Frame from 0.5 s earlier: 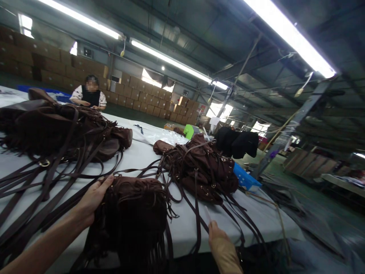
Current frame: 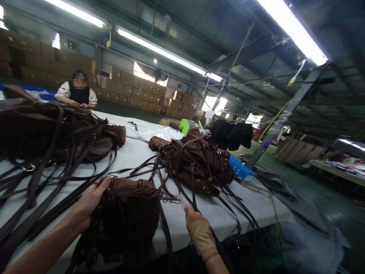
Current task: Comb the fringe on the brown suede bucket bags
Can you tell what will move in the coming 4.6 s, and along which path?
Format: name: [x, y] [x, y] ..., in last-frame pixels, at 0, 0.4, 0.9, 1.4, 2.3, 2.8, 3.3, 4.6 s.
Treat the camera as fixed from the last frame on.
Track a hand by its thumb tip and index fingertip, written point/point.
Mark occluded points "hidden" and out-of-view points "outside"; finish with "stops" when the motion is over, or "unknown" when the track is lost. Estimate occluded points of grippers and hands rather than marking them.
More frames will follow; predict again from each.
brown suede fringed bucket bag: [125, 219] [128, 211] [132, 192] [131, 183] [141, 205] [133, 207] [128, 216] [114, 194]
pale lilac plastic comb: hidden hidden [157, 201] [156, 209] [160, 199] [149, 215] [139, 209] [163, 218]
left hand: [114, 181]/[117, 180] [117, 169]/[124, 173] [123, 175]/[124, 176] [142, 180]/[148, 173] [169, 162]/[166, 165] [141, 174]/[139, 171] [142, 202]/[144, 200] [124, 205]/[130, 203]

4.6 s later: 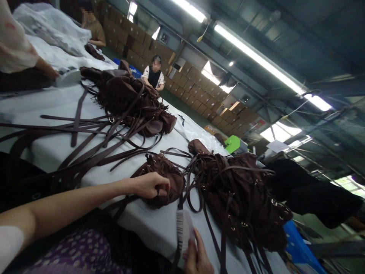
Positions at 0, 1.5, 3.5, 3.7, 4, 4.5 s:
brown suede fringed bucket bag: [160, 181] [157, 182] [149, 172] [153, 175] stops
pale lilac plastic comb: [184, 232] [142, 218] hidden [174, 222] [158, 185] [149, 223]
left hand: [159, 193]/[163, 195] [157, 178]/[162, 175] [135, 234]/[143, 231] [163, 173]/[164, 169] [164, 164]/[165, 173] [161, 172]/[163, 175]
right hand: [192, 234]/[193, 224] [150, 211]/[150, 204] unknown

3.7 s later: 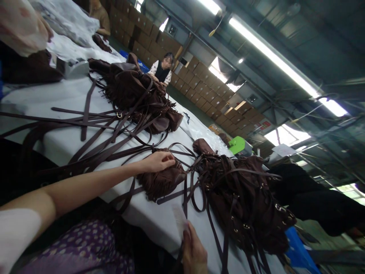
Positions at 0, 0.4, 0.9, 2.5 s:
brown suede fringed bucket bag: [162, 175] [161, 175] [162, 173] [173, 188]
pale lilac plastic comb: [181, 222] [165, 184] [156, 222] hidden
left hand: [172, 173]/[173, 170] [171, 164]/[171, 172] [168, 171]/[170, 174] [176, 172]/[175, 178]
right hand: [186, 229]/[185, 220] [179, 191]/[171, 179] [160, 223]/[162, 211] unknown

